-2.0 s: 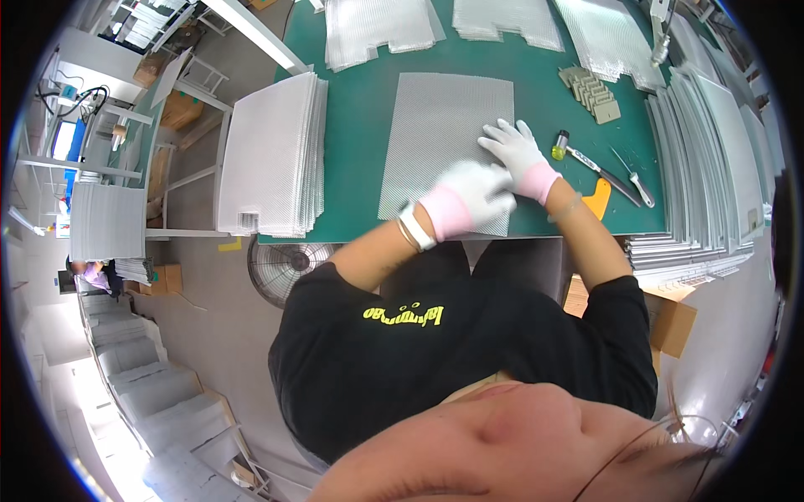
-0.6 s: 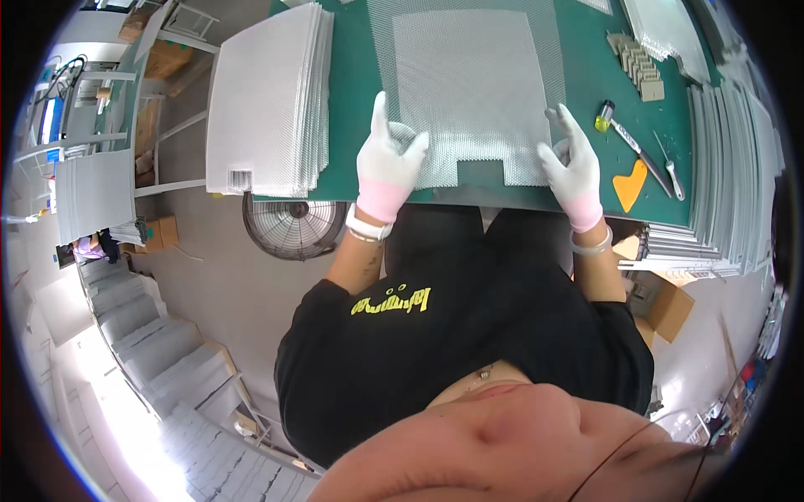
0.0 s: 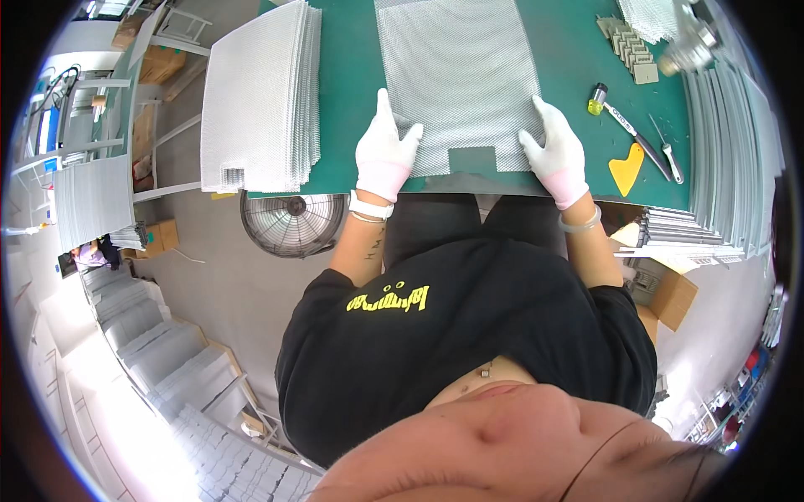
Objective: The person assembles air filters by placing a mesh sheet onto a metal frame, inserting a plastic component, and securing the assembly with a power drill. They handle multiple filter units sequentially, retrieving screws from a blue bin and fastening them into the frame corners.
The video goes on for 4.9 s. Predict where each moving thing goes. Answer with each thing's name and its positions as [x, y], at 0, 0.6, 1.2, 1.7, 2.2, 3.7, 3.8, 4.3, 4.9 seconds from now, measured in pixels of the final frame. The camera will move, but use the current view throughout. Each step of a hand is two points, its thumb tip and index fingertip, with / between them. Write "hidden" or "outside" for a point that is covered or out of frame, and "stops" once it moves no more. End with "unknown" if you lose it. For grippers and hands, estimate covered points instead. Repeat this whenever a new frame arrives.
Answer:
notched metal mesh sheet: hidden hidden outside outside outside outside outside [495, 7] [460, 84]
left hand: [420, 129]/[379, 92] [418, 129]/[405, 93] [485, 189]/[484, 175] [471, 173]/[465, 165] outside outside outside [435, 37]/[416, 7] [422, 145]/[397, 108]
right hand: [525, 133]/[537, 98] [533, 123]/[540, 96] outside outside outside outside outside [581, 57]/[596, 3] [527, 144]/[539, 108]

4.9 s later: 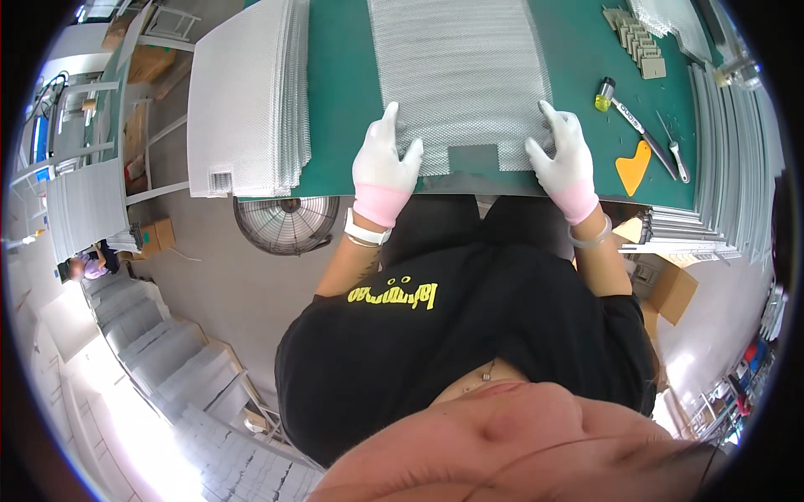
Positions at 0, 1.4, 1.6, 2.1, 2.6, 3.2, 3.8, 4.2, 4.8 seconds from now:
notched metal mesh sheet: hidden outside outside outside [459, 70] [460, 69] [480, 57] stops
notched metal mesh sheet: [671, 20] [671, 20] [671, 20] [671, 20] [671, 20] [671, 20] [668, 14] [668, 14] outside
left hand: [420, 142]/[393, 103] [426, 134]/[381, 85] [416, 141]/[363, 92] [307, 129]/[328, 78] [420, 119]/[368, 73] [419, 116]/[389, 81] [418, 105]/[394, 62] [441, 107]/[415, 54] [516, 75]/[516, 23]
right hand: [532, 141]/[544, 103] outside outside outside [551, 127]/[556, 96] [533, 127]/[541, 98] [625, 1]/[646, 2] [700, 30]/[713, 33] outside

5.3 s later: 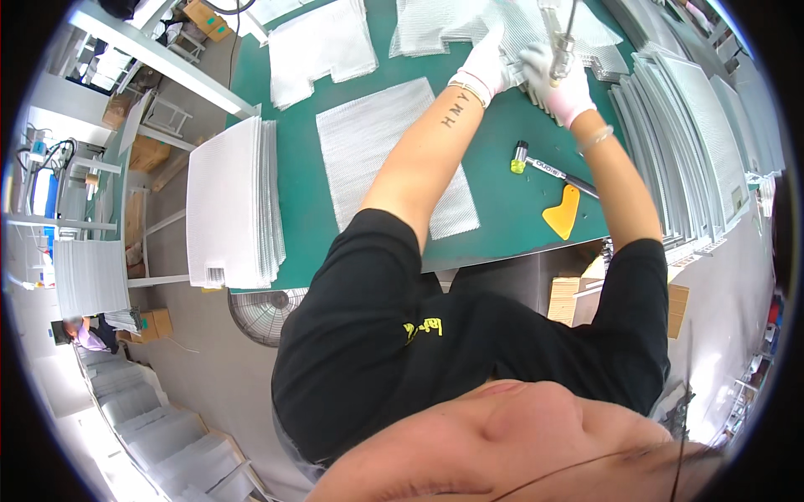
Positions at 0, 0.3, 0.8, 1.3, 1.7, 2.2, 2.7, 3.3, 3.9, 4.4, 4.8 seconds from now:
notched metal mesh sheet: [543, 31] [535, 21] [556, 32] [563, 35] [582, 34] [511, 89] [389, 170] [385, 175] [391, 172] [401, 201] [403, 202]
grey-green plastic latch: [566, 111] [566, 111] [566, 111] [566, 111] [566, 111] [566, 111] [566, 111] [566, 111] [567, 109] [568, 108] [435, 283]
left hand: [501, 30]/[518, 38] [513, 59]/[510, 46] [482, 48]/[487, 43] [481, 50]/[485, 48] [476, 36]/[492, 38] [424, 118]/[426, 98] [364, 236]/[345, 211] [365, 240]/[349, 218] [364, 239]/[371, 211] [410, 313]/[412, 305] [395, 270]/[409, 271]
right hand: [535, 63]/[534, 52] [602, 49]/[609, 33] [602, 22]/outside [602, 20]/outside [645, 24]/[641, 0] [593, 125]/[598, 94] [467, 195]/[471, 167] [461, 200]/[463, 174] [543, 115]/[535, 96] [558, 121]/[563, 112] [444, 282]/[431, 276]

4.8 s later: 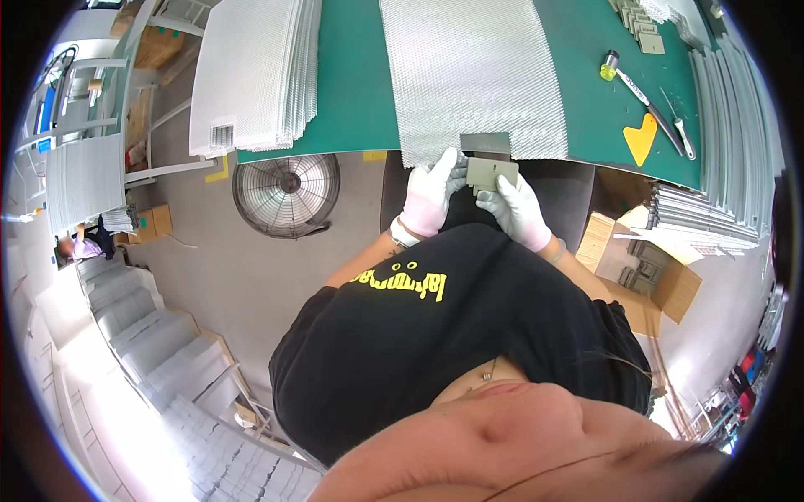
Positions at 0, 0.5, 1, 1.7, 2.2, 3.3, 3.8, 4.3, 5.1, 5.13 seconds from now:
notched metal mesh sheet: [476, 70] [474, 76] [472, 81] [467, 79] [468, 78] [487, 102] [484, 112] [490, 120] [506, 64] [509, 59]
grey-green plastic latch: [491, 174] [488, 176] [483, 174] [475, 175] [476, 171] [520, 180] [529, 181] [534, 195] [526, 131] [525, 131]
left hand: [448, 150]/[461, 156] [445, 153]/[464, 158] [453, 164]/[463, 165] [466, 168]/[478, 173] [456, 169]/[477, 163] [526, 150]/[536, 108] [524, 158]/[534, 117] [526, 171]/[536, 129] [513, 112]/[536, 90] [515, 125]/[539, 104]
right hand: [503, 175]/[485, 166] [489, 178]/[487, 170] [484, 175]/[473, 181] [511, 161]/[508, 172] [505, 164]/[499, 166] [541, 167]/[523, 160] [531, 168]/[520, 164] [536, 178]/[530, 174] [566, 186]/[574, 177] [598, 195]/[609, 192]

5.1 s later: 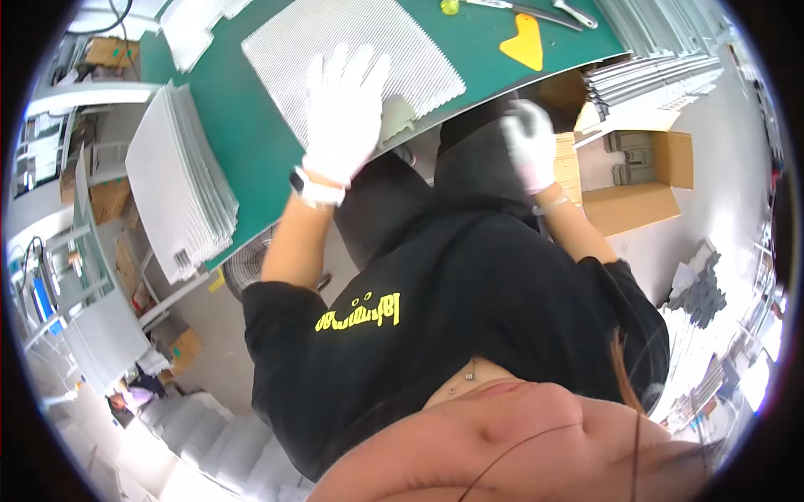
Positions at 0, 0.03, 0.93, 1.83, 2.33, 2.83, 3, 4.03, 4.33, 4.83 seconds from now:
notched metal mesh sheet: [353, 68] [353, 62] [353, 62] [353, 62] [377, 64] [353, 19] [352, 18] [349, 23] stops
grey-green plastic latch: [396, 118] [392, 119] [392, 119] [392, 119] [395, 135] [365, 63] [367, 61] [369, 66] [365, 69] [362, 67]
aluminium filter frame: hidden hidden [557, 132] [487, 115] [498, 124] [496, 112] [494, 112] [494, 115] [494, 118] [487, 117]
left hand: [388, 103]/[395, 70] [395, 114]/[404, 81] [459, 156]/[469, 130] [314, 171]/[273, 157] [446, 118]/[470, 104] [435, 35]/[446, 27] [425, 28]/[437, 20] [427, 30]/[443, 23] [439, 43]/[451, 32] [412, 32]/[432, 26]
right hand: [491, 134]/[497, 121] [530, 123]/[541, 114] [546, 125]/[532, 130] outside [484, 105]/[484, 72] [491, 92]/[479, 61] [490, 95]/[476, 63] [488, 109]/[479, 74] [491, 109]/[476, 73] [478, 107]/[472, 73]

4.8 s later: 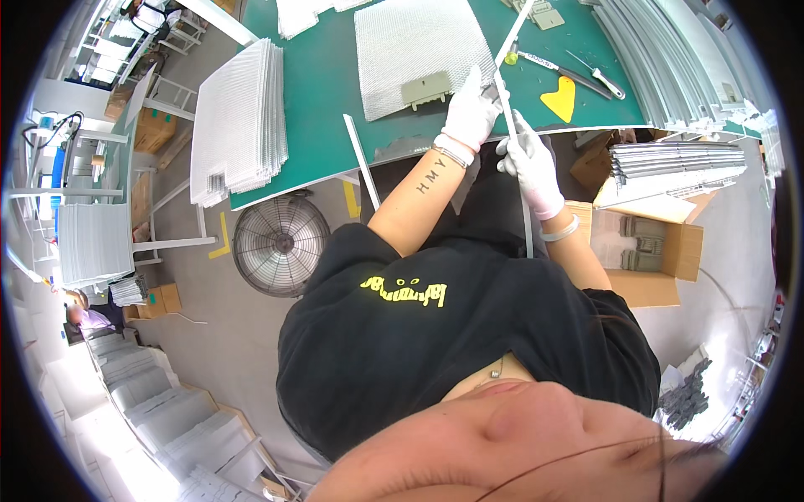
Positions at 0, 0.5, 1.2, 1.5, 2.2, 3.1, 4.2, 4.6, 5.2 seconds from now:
notched metal mesh sheet: [421, 54] [418, 57] [422, 28] [421, 27] outside outside [403, 53] [403, 58] [444, 215]
grey-green plastic latch: [426, 89] [433, 100] [442, 95] [447, 100] [352, 20] [406, 71] [411, 116] [392, 101] [403, 119]
aluminium filter frame: [516, 151] [526, 140] [529, 123] [539, 123] [483, 23] [492, 37] [503, 36] [482, 18] [528, 140]
left hand: [473, 71]/[489, 71] [484, 118]/[503, 114] [369, 111]/[346, 87] [352, 126]/[307, 95] [228, 83]/[213, 71] [333, 88]/[328, 66] [336, 100]/[329, 83] [271, 86]/[264, 67] [368, 163]/[380, 141]
right hand: [511, 139]/[512, 114] [482, 77]/[483, 74] [508, 81]/[503, 81] [525, 82]/[512, 64] outside [479, 43]/[473, 21] [476, 55]/[472, 39] outside [576, 223]/[586, 189]

